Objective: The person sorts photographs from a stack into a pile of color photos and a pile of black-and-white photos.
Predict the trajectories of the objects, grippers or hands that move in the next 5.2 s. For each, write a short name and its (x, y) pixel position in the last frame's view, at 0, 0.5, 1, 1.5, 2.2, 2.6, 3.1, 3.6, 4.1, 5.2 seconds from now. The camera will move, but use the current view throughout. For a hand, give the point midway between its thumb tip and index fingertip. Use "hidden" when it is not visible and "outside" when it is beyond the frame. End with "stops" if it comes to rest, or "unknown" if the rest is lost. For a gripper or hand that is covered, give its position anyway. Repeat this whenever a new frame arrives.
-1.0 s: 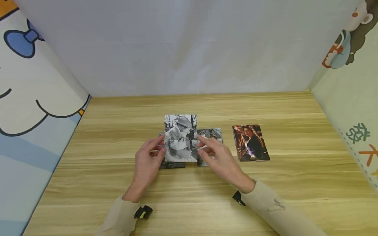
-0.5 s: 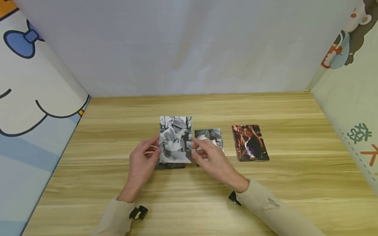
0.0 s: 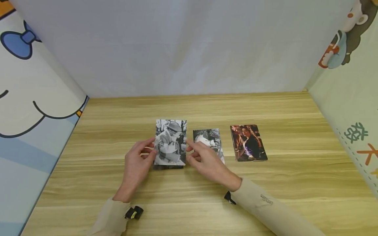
left hand: (155, 143) (154, 144) (154, 145) (154, 145) (155, 147) (155, 148) (159, 144) (180, 142) (193, 145) (199, 147)
right hand: (184, 147) (182, 147) (181, 147) (180, 148) (180, 150) (180, 153) (190, 148) (203, 144) (213, 144) (214, 145)

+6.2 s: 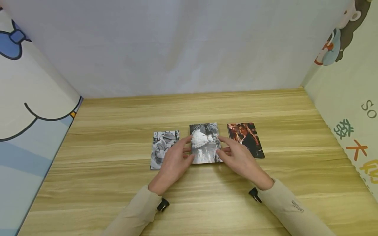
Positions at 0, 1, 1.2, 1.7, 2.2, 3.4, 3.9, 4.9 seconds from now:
black-and-white photo of a white dress: (205, 142) (203, 142) (203, 141) (200, 140) (196, 140) (189, 139) (185, 140) (175, 141)
left hand: (191, 144) (187, 144) (186, 143) (182, 143) (179, 144) (171, 143) (167, 142) (158, 142)
right hand: (213, 143) (214, 142) (215, 140) (212, 139) (209, 140) (202, 140) (198, 141) (189, 143)

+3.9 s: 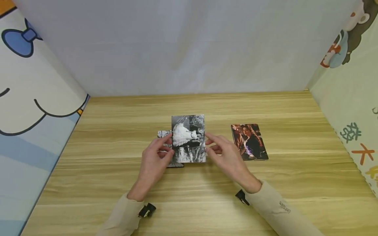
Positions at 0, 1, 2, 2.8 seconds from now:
black-and-white photo of a white dress: (188, 139) (179, 140) (171, 141) (169, 145)
left hand: (171, 141) (162, 141) (155, 142) (154, 143)
right hand: (202, 140) (193, 142) (185, 144) (181, 149)

